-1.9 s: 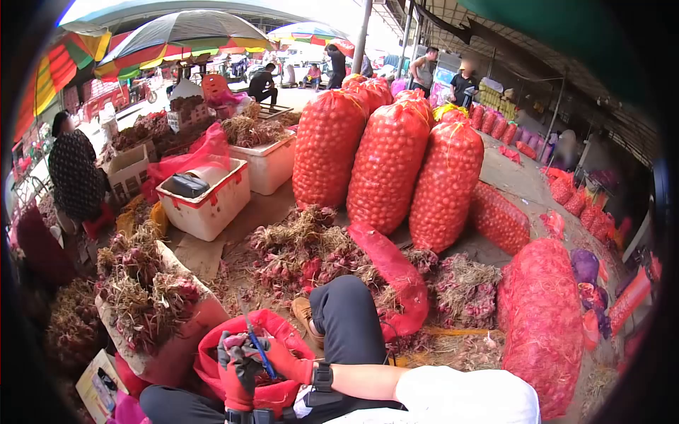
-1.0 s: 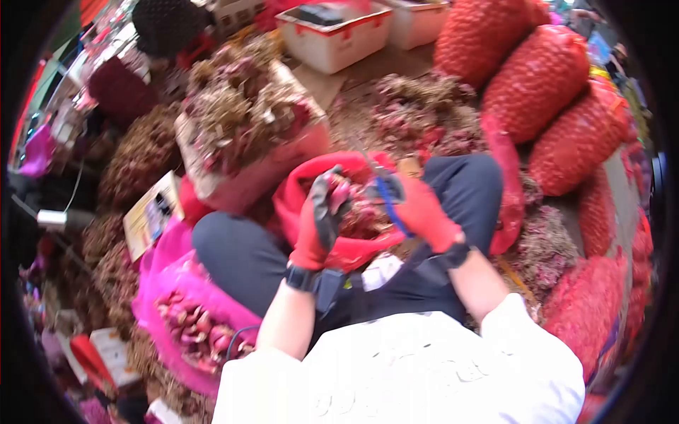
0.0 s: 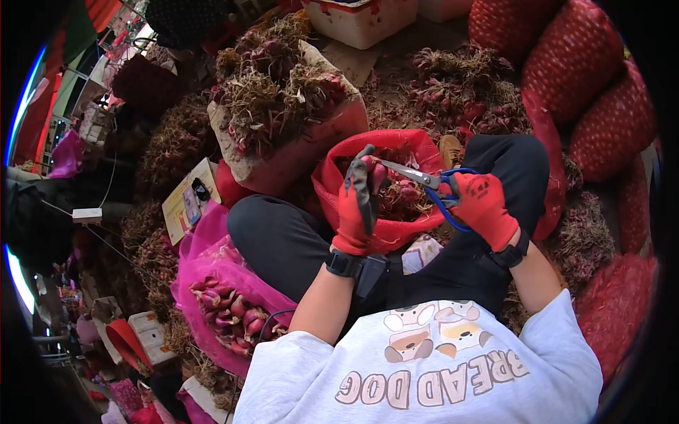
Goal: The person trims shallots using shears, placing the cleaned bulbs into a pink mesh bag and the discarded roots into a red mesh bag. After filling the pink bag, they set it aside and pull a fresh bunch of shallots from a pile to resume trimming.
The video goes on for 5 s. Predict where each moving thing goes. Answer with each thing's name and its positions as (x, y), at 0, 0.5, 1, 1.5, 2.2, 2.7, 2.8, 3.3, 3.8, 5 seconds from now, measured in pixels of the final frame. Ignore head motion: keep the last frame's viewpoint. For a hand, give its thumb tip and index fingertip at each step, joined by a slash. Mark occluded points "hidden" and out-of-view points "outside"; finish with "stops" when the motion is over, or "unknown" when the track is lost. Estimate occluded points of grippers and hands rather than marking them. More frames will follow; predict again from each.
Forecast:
blue-handled scissors: (431, 182) (438, 179) (432, 191) (432, 192) (428, 195) (435, 187) (427, 193) (425, 193) (427, 206) (441, 134)
small cluster of red shallots: (373, 172) (377, 163) (377, 181) (374, 185) (377, 188) (381, 185) (381, 184) (370, 185) (375, 193) hidden
left hand: (356, 162)/(370, 149) (370, 174)/(359, 139) (359, 179)/(372, 159) (375, 186)/(370, 163) (366, 188)/(375, 167) (371, 188)/(369, 164) (376, 192)/(365, 163) (379, 199)/(353, 161) (382, 206)/(365, 169) (407, 212)/(414, 179)
right hand: (445, 200)/(455, 187) (437, 199)/(440, 188) (440, 208)/(454, 194) (438, 208)/(451, 191) (433, 213)/(444, 198) (435, 208)/(437, 197) (433, 214)/(433, 203) (430, 216)/(434, 203) (431, 224)/(434, 218) (440, 147)/(444, 141)

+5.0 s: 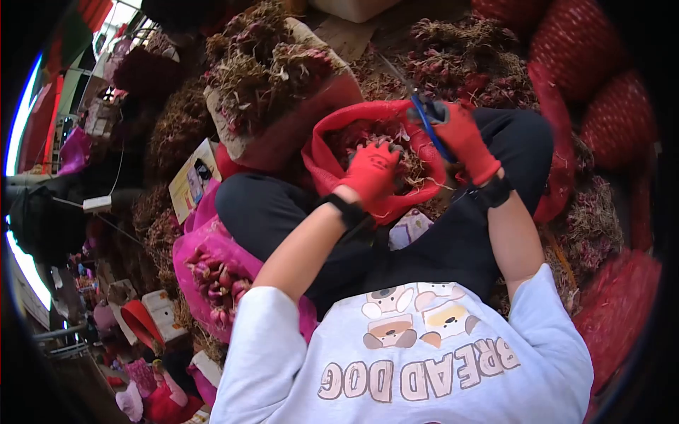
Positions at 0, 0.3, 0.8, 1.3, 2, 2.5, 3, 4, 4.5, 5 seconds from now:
blue-handled scissors: (418, 104) (422, 105) (367, 109) (372, 112) (358, 107) (381, 94) (371, 105) (374, 95) (377, 95) (374, 107)
shallot cluster with dry roots: hidden hidden (362, 146) (361, 134) (344, 126) (360, 117) (357, 125) (355, 123) (357, 120) (353, 126)
left hand: (389, 186)/(396, 151) (390, 168)/(391, 143) (351, 135)/(369, 137) (356, 135)/(358, 135) (336, 126)/(338, 124) (357, 140)/(350, 132) (356, 136)/(360, 122) (336, 126)/(339, 120) (352, 128)/(364, 129) (353, 135)/(351, 131)
right hand: (415, 117)/(424, 111) (418, 116)/(428, 116) (370, 137)/(368, 124) (364, 119)/(362, 114) (362, 120)/(347, 125) (370, 104)/(362, 109) (366, 117)/(360, 121) (365, 106)/(354, 108) (362, 114)/(359, 102) (368, 123)/(365, 120)

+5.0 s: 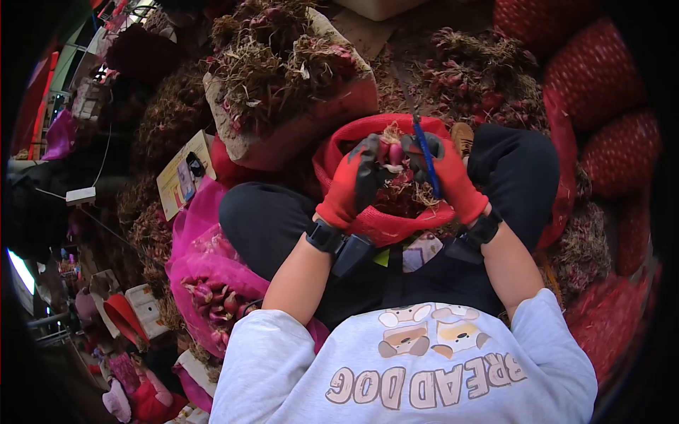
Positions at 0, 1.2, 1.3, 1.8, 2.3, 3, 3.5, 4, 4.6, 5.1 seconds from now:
blue-handled scissors: (419, 134) (425, 160) (425, 160) (423, 158) (421, 165) (450, 119) (423, 154) (416, 174) (416, 175) (423, 176)
shallot cluster with dry roots: (392, 149) (365, 145) (366, 145) (361, 140) (364, 142) (411, 153) (355, 138) (370, 141) (380, 144) (371, 139)
left hand: (390, 159)/(387, 154) (365, 151)/(358, 137) (368, 155)/(359, 140) (375, 155)/(360, 141) (384, 159)/(369, 138) (399, 159)/(393, 135) (335, 139)/(343, 136) (347, 134)/(366, 136) (371, 148)/(381, 137) (362, 133)/(371, 125)
right hand: (411, 150)/(406, 145) (437, 175)/(444, 160) (436, 176)/(442, 162) (428, 174)/(441, 159) (430, 186)/(441, 170) (427, 145)/(421, 140) (420, 168)/(430, 154) (411, 197)/(419, 182) (419, 192)/(423, 189) (430, 196)/(433, 188)

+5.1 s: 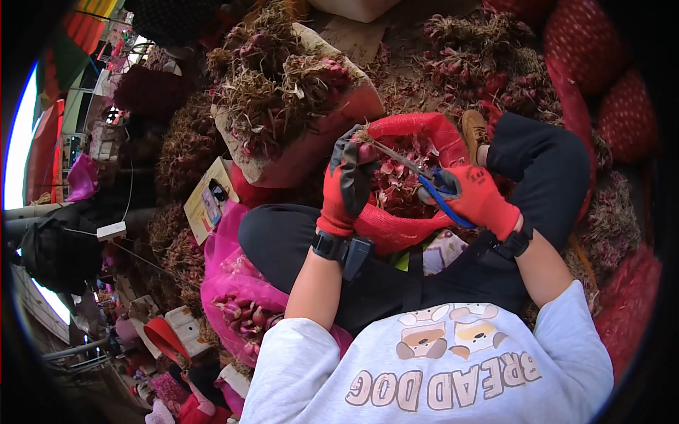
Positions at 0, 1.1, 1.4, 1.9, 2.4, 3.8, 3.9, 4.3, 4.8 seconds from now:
blue-handled scissors: (423, 177) (406, 153) (425, 125) (422, 179) (418, 176) (424, 171) (424, 171) (427, 181) (429, 166)
shallot cluster with dry roots: (365, 149) (406, 177) (401, 173) (355, 155) (371, 162) (367, 164) (368, 164) (370, 162) (367, 150)
left hand: (354, 146)/(364, 135) (400, 161)/(419, 159) (382, 152)/(405, 158) (336, 151)/(349, 157) (364, 156)/(376, 162) (346, 146)/(361, 164) (347, 146)/(364, 161) (352, 150)/(369, 150) (362, 150)/(359, 130)
right hand: (433, 197)/(436, 188) (412, 173)/(412, 157) (420, 152)/(413, 153) (422, 201)/(435, 181) (424, 198)/(437, 178) (434, 195)/(447, 172) (436, 194)/(449, 172) (439, 197)/(444, 186) (432, 189)/(444, 176)

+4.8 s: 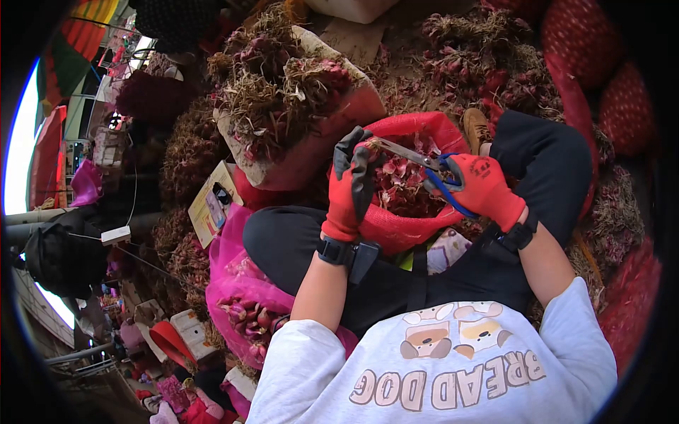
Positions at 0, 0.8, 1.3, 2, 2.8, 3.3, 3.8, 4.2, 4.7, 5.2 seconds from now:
blue-handled scissors: (430, 164) (430, 163) (447, 145) (409, 140) (415, 126) (417, 123) (388, 157) (405, 140) (390, 157) (405, 154)
shallot cluster with dry roots: (368, 149) (364, 147) (384, 148) (396, 177) (393, 164) (394, 159) (385, 170) (393, 160) (387, 173) (395, 168)
left hand: (362, 149)/(360, 130) (362, 160)/(353, 130) (390, 164)/(378, 129) (373, 158)/(381, 151) (373, 169)/(381, 160) (388, 170)/(389, 149) (387, 168)/(386, 159) (387, 170)/(389, 167) (382, 176)/(389, 170) (397, 189)/(402, 182)
right hand: (433, 187)/(445, 174) (438, 187)/(443, 172) (440, 163)/(439, 159) (414, 166)/(401, 167) (412, 154)/(399, 158) (406, 159)/(397, 151) (404, 178)/(399, 156) (398, 159)/(393, 145) (405, 168)/(398, 148) (403, 167)/(398, 147)

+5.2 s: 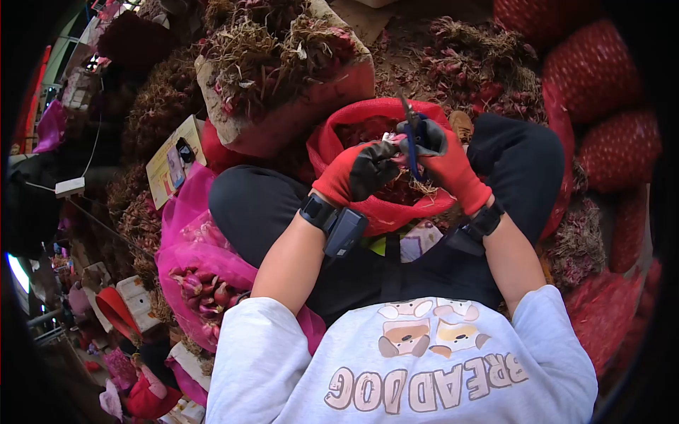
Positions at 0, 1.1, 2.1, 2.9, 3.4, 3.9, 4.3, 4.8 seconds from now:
blue-handled scissors: (411, 134) (414, 128) (416, 128) (437, 110) (448, 110) (425, 116) (426, 110) (420, 140)
shallot cluster with dry roots: (396, 146) (398, 138) (399, 136) (411, 128) (417, 125) (400, 134) (399, 144) (354, 126)
left hand: (392, 169)/(399, 162) (398, 152)/(399, 155) (402, 148)/(395, 138) (401, 155)/(402, 142) (404, 148)/(394, 117) (394, 139)/(401, 132) (398, 161)/(404, 137) (344, 110)/(367, 113)
right hand: (407, 147)/(403, 125) (412, 139)/(410, 128) (405, 144)/(411, 130) (424, 131)/(418, 123) (443, 121)/(428, 119) (423, 138)/(411, 136) (417, 134)/(411, 128) (432, 160)/(440, 137)

